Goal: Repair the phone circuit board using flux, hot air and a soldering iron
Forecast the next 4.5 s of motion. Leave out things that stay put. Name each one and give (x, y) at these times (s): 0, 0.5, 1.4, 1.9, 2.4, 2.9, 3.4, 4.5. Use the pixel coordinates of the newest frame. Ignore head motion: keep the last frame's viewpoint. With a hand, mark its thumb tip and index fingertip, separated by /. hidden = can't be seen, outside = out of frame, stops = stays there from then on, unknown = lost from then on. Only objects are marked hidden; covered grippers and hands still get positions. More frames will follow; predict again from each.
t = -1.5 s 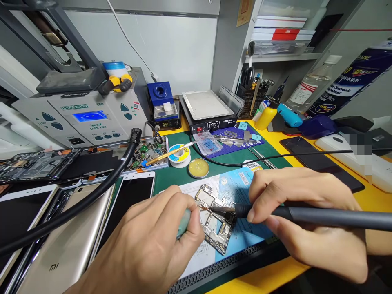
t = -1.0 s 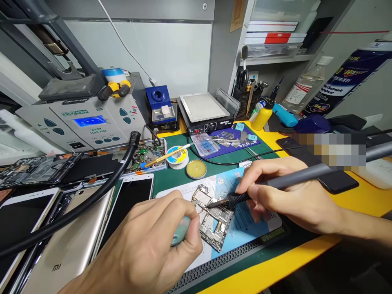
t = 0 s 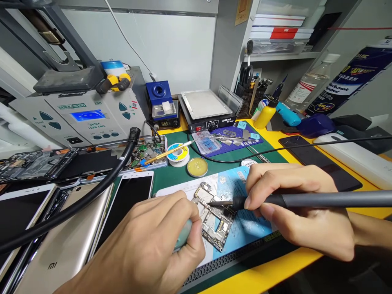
grey soldering iron: (297, 200) (295, 209) (298, 217) (301, 218) (298, 211) (298, 198) (290, 179) (290, 150)
teal desoldering wick spool: (183, 234) (184, 234) (180, 229) (181, 224) (180, 224) (177, 223) (160, 213) (171, 198)
left hand: (187, 218)/(196, 229) (188, 217)/(193, 234) (187, 213)/(194, 219) (187, 209)/(193, 214) (185, 210)/(192, 217) (186, 209)/(188, 217) (176, 196)/(178, 203) (171, 203)/(167, 175)
right hand: (261, 205)/(252, 214) (260, 206)/(255, 224) (263, 215)/(256, 232) (265, 214)/(258, 231) (263, 209)/(256, 225) (264, 200)/(258, 215) (257, 188)/(255, 191) (258, 164)/(253, 164)

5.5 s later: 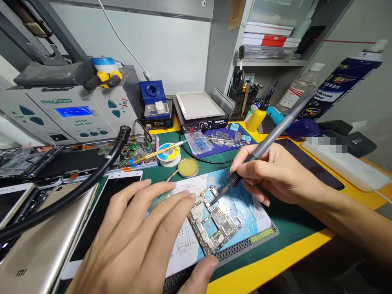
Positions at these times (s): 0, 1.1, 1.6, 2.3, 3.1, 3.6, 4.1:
grey soldering iron: (266, 143) (262, 152) (262, 151) (264, 150) stops
left hand: (194, 241)/(193, 203) (195, 238)/(196, 205) (194, 239)/(196, 206) (196, 233)/(198, 204) (195, 235)/(199, 206) (198, 236)/(200, 207) (199, 235)/(198, 207)
right hand: (237, 171)/(238, 175) (231, 175)/(234, 179) (230, 176)/(231, 178) (234, 175)/(236, 177) (235, 176)/(238, 177) (235, 177)/(235, 179) (240, 177)/(238, 176)

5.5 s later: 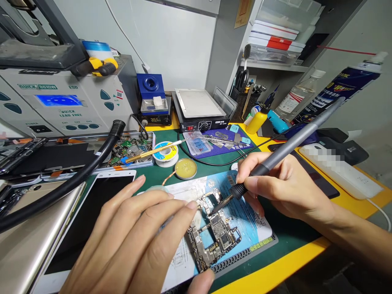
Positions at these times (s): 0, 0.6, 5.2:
grey soldering iron: (273, 160) (269, 160) (262, 162)
right hand: (238, 182)/(239, 183) (243, 178)/(242, 180) (231, 177)/(236, 184)

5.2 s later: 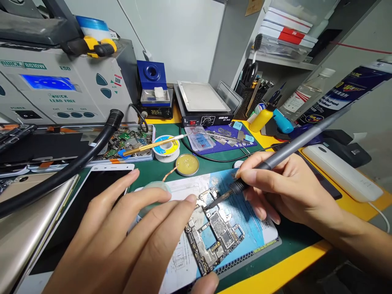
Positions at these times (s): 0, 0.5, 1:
right hand: (239, 175)/(243, 183) (237, 172)/(242, 178) (245, 162)/(246, 171)

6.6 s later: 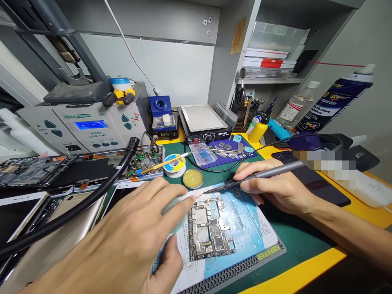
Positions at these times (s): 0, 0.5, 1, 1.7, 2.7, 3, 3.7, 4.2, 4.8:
grey soldering iron: (256, 176) (257, 170) (257, 166) (253, 170) (251, 167) stops
left hand: (178, 225)/(202, 202) (177, 229)/(198, 205) (173, 227)/(203, 206) (172, 229)/(204, 202) (172, 220)/(189, 209) (172, 221)/(190, 210) (173, 225)/(189, 209) (171, 223)/(182, 200) (170, 224)/(174, 203)
right hand: (240, 187)/(235, 182) (238, 176)/(235, 175) (240, 166)/(246, 173) (233, 171)/(245, 181) (232, 175)/(244, 182) (232, 174)/(242, 183) (232, 172)/(244, 183) (237, 163)/(252, 179) (237, 161)/(250, 177)

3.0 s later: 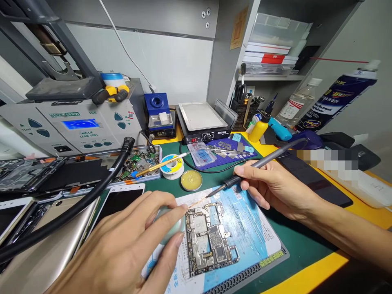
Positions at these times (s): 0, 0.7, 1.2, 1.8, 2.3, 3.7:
grey soldering iron: (251, 168) (251, 170) (250, 170) (253, 169) (255, 171) (261, 165)
left hand: (169, 228)/(188, 216) (171, 233)/(188, 214) (169, 230)/(180, 205) (167, 231)/(171, 209) (166, 233)/(171, 216) (161, 230)/(186, 216)
right hand: (233, 176)/(244, 186) (234, 174)/(245, 185) (238, 165)/(254, 182) (238, 162)/(252, 179) (239, 176)/(251, 182) (246, 157)/(260, 173)

